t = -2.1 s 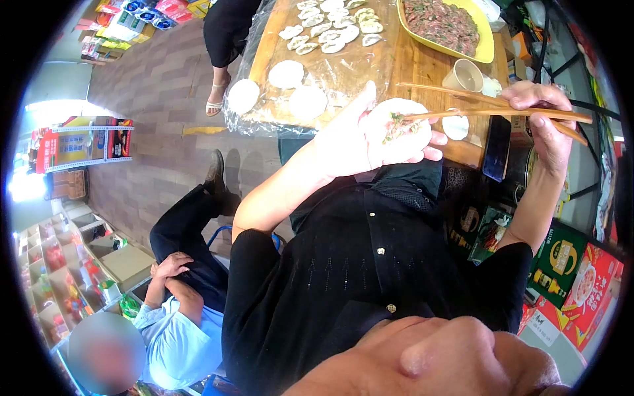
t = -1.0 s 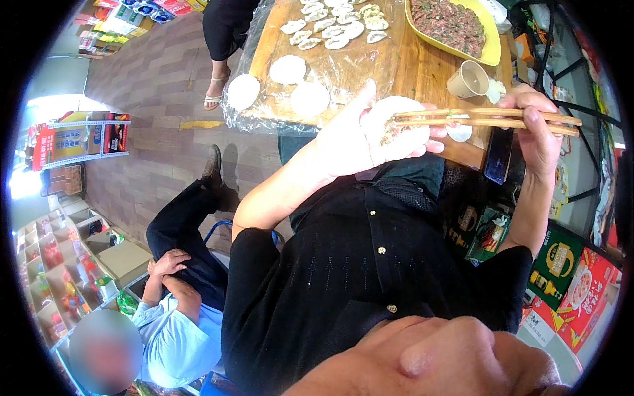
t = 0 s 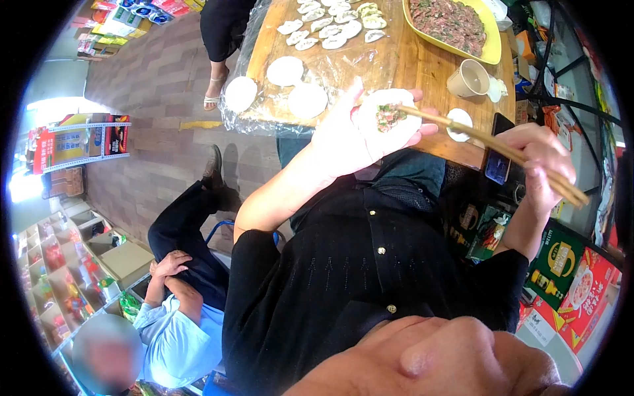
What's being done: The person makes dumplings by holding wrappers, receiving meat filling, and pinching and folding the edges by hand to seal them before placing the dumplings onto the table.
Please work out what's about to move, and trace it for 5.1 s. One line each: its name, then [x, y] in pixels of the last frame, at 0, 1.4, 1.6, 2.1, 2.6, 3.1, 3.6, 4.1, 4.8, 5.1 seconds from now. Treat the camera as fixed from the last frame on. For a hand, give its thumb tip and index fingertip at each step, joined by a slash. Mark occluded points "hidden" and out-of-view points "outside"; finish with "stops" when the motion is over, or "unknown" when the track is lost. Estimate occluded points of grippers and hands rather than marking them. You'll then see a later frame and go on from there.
dumpling wrapper with meat filling: [389, 117] [465, 194] [467, 191] [480, 189] [481, 172] [470, 162] [467, 162] [474, 156] [490, 158] [500, 163]
left hand: [353, 74]/[419, 95] [489, 189]/[485, 170] [477, 202]/[488, 166] [486, 109]/[487, 82] [481, 167]/[492, 143] [465, 182]/[473, 150] [476, 189]/[479, 152] unknown
right hand: [531, 172]/[522, 155] [490, 176]/[467, 170] [486, 179]/[468, 168] [509, 181]/[481, 163] [511, 165]/[484, 143] [502, 154]/[477, 133] [493, 147]/[464, 130] [501, 144]/[476, 127] [525, 157]/[489, 131] [532, 166]/[506, 139]

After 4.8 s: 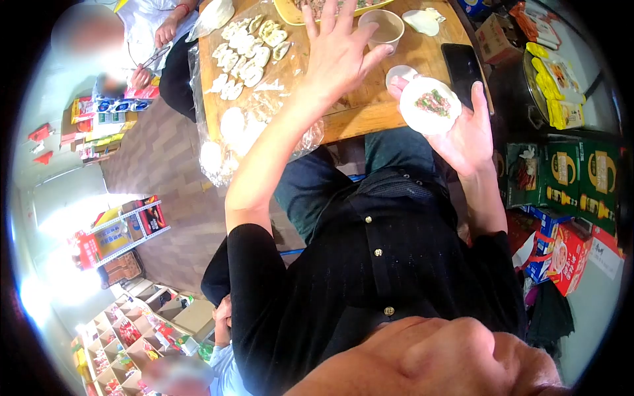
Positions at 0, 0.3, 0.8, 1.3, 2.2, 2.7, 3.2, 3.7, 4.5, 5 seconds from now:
dumpling wrapper with meat filling: [430, 105] [443, 104] [434, 103] [425, 117] [414, 125] [391, 134] [354, 139] [324, 153] [313, 165] [320, 198]
left hand: [389, 48]/[373, 19] [393, 47]/[379, 22] [420, 157]/[433, 126] [396, 144]/[415, 138] [403, 127]/[400, 116] [387, 134]/[382, 110] [357, 141]/[335, 104] [328, 173]/[275, 124] [300, 174]/[299, 157] [317, 212]/[299, 181]
right hand: [475, 78]/[412, 75] [491, 83]/[430, 73] [473, 79]/[420, 71] [458, 85]/[408, 80] [407, 144]/[388, 114] [394, 154]/[366, 125] [365, 148]/[360, 131] [362, 141]/[342, 125] [335, 160]/[322, 149] [341, 191]/[334, 187]

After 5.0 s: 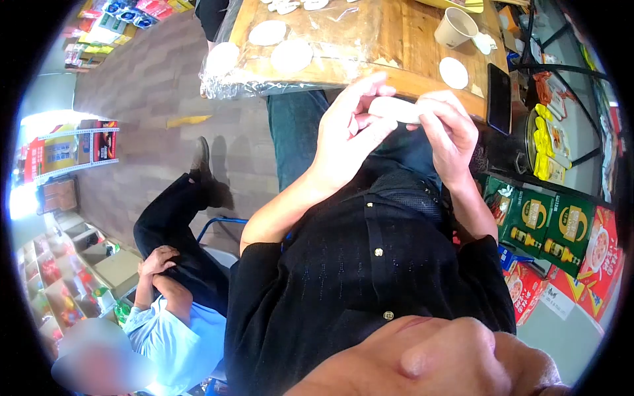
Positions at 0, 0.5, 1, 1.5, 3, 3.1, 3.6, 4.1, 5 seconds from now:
dumpling wrapper with meat filling: [396, 110] [381, 91] [382, 89] [379, 91] [386, 93] [383, 93] [387, 92] [386, 95] [380, 98]
left hand: [392, 121]/[384, 81] [375, 90]/[376, 84] [387, 89]/[388, 83] [386, 92]/[384, 87] [392, 100]/[392, 96] [391, 92]/[390, 85] [392, 94]/[391, 90] [386, 95]/[385, 89] [376, 95]/[376, 90]
right hand: [421, 113]/[417, 105] [407, 104]/[411, 77] [403, 90]/[406, 62] [398, 97]/[410, 66] [398, 100]/[410, 71] [397, 101]/[413, 69] [395, 99]/[411, 71] [397, 104]/[413, 78] [394, 102]/[410, 72]

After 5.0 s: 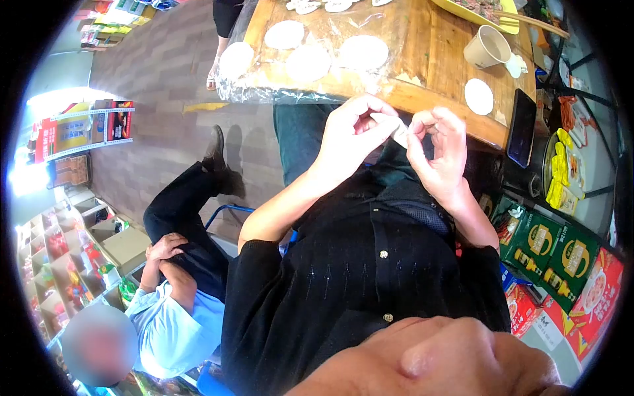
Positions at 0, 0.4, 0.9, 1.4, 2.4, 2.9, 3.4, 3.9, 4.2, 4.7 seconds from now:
dumpling wrapper with meat filling: [395, 130] [395, 132] [395, 140] [390, 145] [387, 125] [380, 84] [391, 91] [363, 6] stops
left hand: [391, 125]/[392, 118] [392, 135]/[394, 124] [389, 136]/[388, 128] [380, 139]/[381, 130] [378, 128]/[376, 121] [369, 90]/[367, 69] [394, 98]/[404, 79] [373, 11]/[370, 0] [369, 14]/[367, 2] [369, 10]/outside
right hand: [410, 135]/[431, 108] [402, 136]/[418, 109] [398, 144]/[417, 117] [397, 146]/[409, 125] [390, 128]/[379, 102] [401, 95]/[406, 56] [415, 107]/[414, 61] [454, 90]/[459, 64] [457, 88]/[455, 72] [456, 89]/[453, 78]

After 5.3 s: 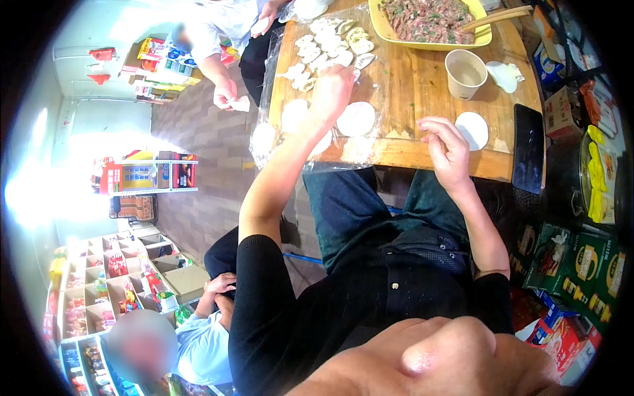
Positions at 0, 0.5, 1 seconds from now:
left hand: [353, 78]/[353, 70] [349, 82]/[341, 51] [350, 127]/[344, 103]

